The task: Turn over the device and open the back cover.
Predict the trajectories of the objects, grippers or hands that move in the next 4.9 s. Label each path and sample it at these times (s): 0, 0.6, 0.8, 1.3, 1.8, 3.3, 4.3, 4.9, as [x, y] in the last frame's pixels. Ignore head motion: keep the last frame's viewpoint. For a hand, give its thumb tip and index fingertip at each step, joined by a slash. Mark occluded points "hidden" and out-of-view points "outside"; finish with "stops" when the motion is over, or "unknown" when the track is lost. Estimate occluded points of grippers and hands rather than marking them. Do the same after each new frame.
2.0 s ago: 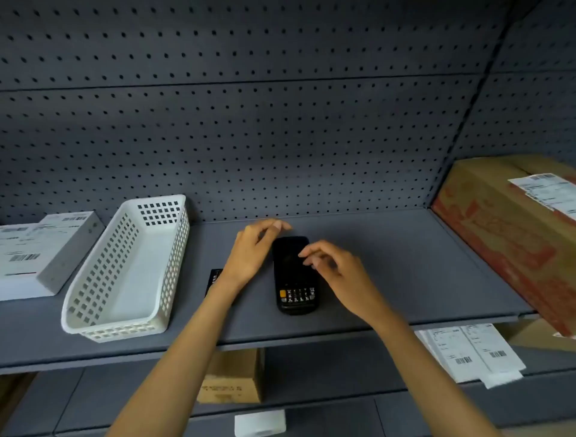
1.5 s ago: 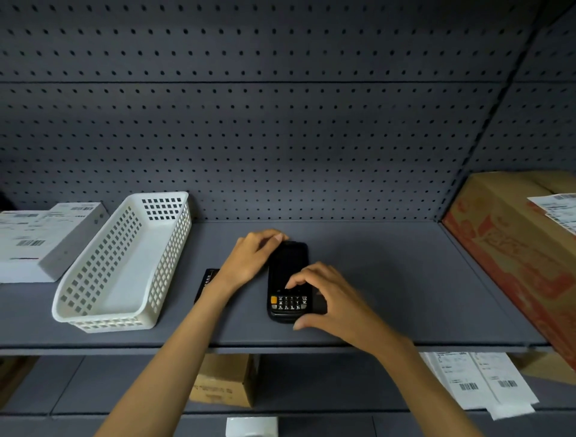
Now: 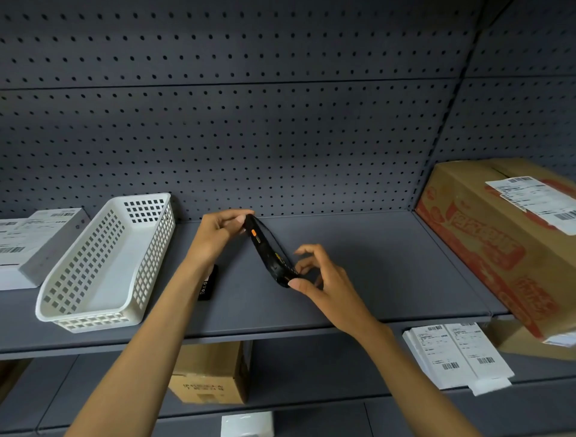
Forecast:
black handheld scanner: [268, 252] [274, 249] [272, 256] [273, 267] [275, 274] stops
black back cover: hidden [272, 248] [271, 256] [274, 271] [274, 277] stops
left hand: [243, 221]/[254, 215] [257, 208]/[263, 224] [267, 214]/[271, 229] [271, 215]/[278, 232] [265, 228]/[282, 235] [267, 272]/[263, 233] stops
right hand: [290, 281]/[295, 256] [292, 272]/[289, 257] [280, 285]/[293, 261] [271, 304]/[286, 249] [267, 309]/[281, 259] [258, 251]/[272, 237] [259, 253]/[270, 239] [264, 252]/[273, 241]

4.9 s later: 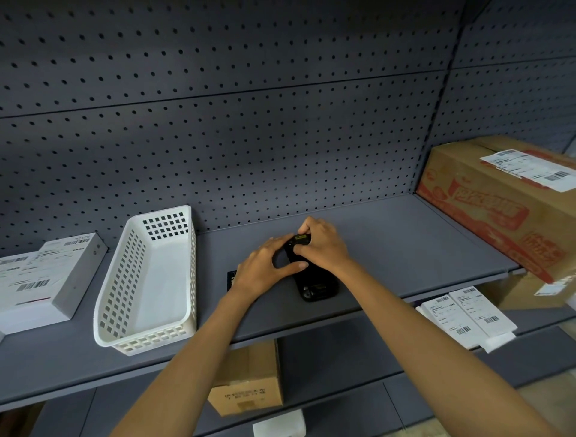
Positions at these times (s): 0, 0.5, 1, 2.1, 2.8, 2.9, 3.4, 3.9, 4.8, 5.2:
left hand: [305, 262]/[292, 229] [307, 266]/[293, 229] [307, 265]/[293, 230] [306, 266]/[292, 231] [306, 265]/[292, 230] [306, 265]/[292, 230] [307, 266]/[292, 232] [307, 266]/[292, 233] [308, 266]/[296, 235] [301, 260]/[304, 250]
right hand: [296, 248]/[301, 236] [295, 246]/[300, 234] [294, 245]/[298, 234] [318, 244]/[304, 232] [319, 247]/[304, 233] [318, 246]/[304, 232] [318, 246]/[304, 232] [319, 246]/[302, 233] [320, 246]/[307, 239] [327, 248]/[309, 248]

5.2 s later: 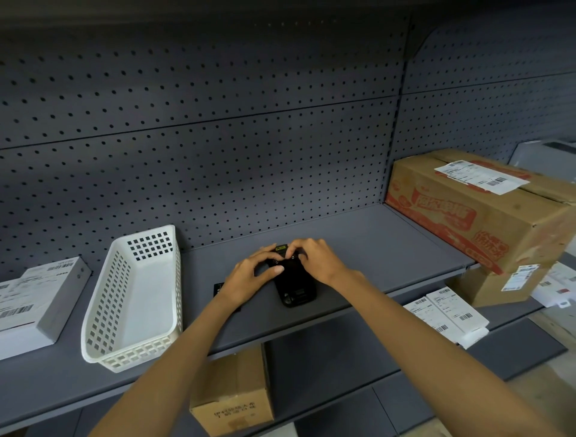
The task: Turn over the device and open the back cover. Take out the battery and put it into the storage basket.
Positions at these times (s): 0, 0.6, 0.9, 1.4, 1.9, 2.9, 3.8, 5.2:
black back cover: [293, 278] [292, 276] [292, 276] [293, 272] [297, 263] [341, 263] [346, 263] hidden
left hand: [281, 269]/[284, 260] [273, 255]/[284, 261] [276, 256]/[284, 259] [284, 255]/[283, 249] [285, 246]/[283, 241] [327, 252]/[324, 247] [321, 256]/[317, 249] [296, 288]/[277, 247]
right hand: [305, 257]/[289, 258] [305, 257]/[288, 257] [302, 256]/[288, 256] [294, 251]/[289, 248] [294, 244]/[291, 239] [334, 251]/[331, 246] [322, 252]/[319, 251] [301, 284]/[288, 242]

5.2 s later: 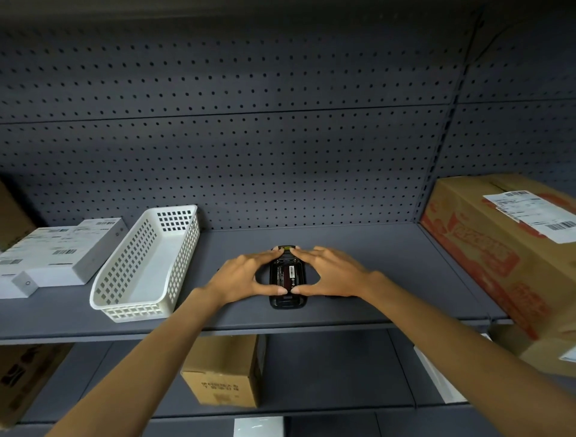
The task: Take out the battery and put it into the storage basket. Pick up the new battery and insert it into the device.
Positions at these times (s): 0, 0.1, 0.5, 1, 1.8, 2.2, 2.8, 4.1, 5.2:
black labeled battery: [287, 277] [287, 277] [288, 270] [285, 256] [277, 249] [233, 217] [142, 230] [152, 286] [149, 287]
left hand: [285, 292]/[281, 247] [285, 291]/[280, 247] [285, 282]/[280, 249] [281, 258]/[281, 249] [273, 250]/[271, 247] [233, 227]/[230, 208] [141, 226]/[144, 214] [152, 269]/[157, 265] [187, 228]/[197, 230]
right hand: [292, 289]/[292, 243] [292, 288]/[292, 243] [295, 278]/[293, 243] [296, 258]/[294, 250] [287, 241]/[287, 238] [250, 212]/[250, 198] [167, 228]/[164, 211] [168, 261]/[164, 268] [213, 234]/[211, 234]

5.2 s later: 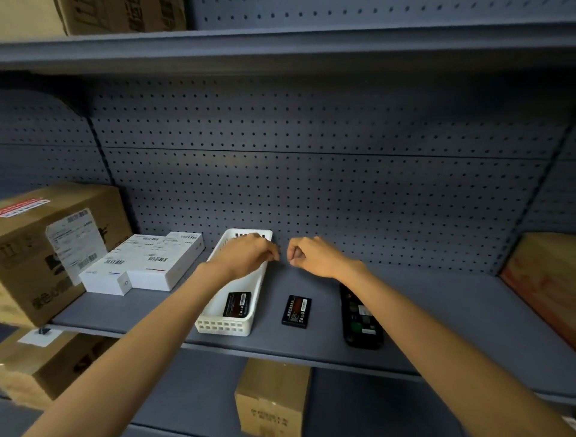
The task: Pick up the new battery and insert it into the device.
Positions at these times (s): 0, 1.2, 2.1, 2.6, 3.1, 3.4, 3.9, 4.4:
black labeled battery: [297, 311] [302, 306] [342, 288] [370, 277] [370, 276] [364, 276] stops
left hand: [271, 253]/[278, 255] [295, 325]/[306, 287] [336, 305]/[337, 276] [362, 289]/[367, 271] [363, 283]/[367, 268] [358, 272]/[362, 263] [355, 275]/[354, 262] [357, 277]/[350, 272]
right hand: [294, 260]/[291, 261] [303, 324]/[308, 289] [344, 308]/[346, 274] [377, 285]/[373, 270] [381, 277]/[375, 265] [372, 295]/[372, 259] [366, 298]/[368, 253] [374, 289]/[373, 269]

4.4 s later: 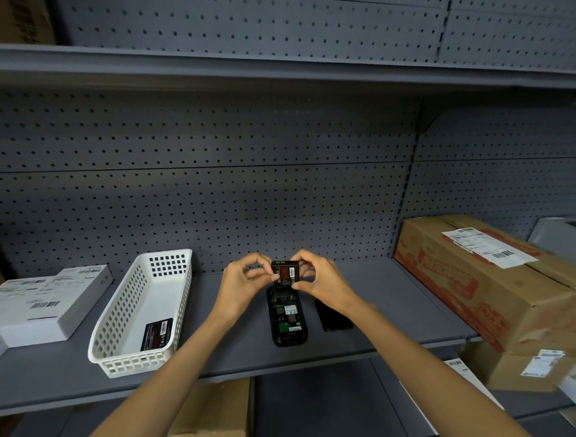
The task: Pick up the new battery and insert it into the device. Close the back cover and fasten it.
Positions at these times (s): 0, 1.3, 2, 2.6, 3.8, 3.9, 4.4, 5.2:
black labeled battery: [285, 273] [286, 277] [287, 288] [287, 301] [287, 312] stops
left hand: [277, 279]/[269, 276] [279, 273]/[276, 264] [288, 298]/[283, 280] [292, 307]/[288, 295] [286, 330]/[280, 286] [284, 327]/[278, 284] stops
right hand: [294, 288]/[290, 269] [294, 276]/[293, 259] [292, 285]/[291, 276] [294, 302]/[288, 299] [295, 329]/[290, 283] [294, 329]/[289, 282] [293, 322]/[290, 283] [293, 322]/[289, 283]

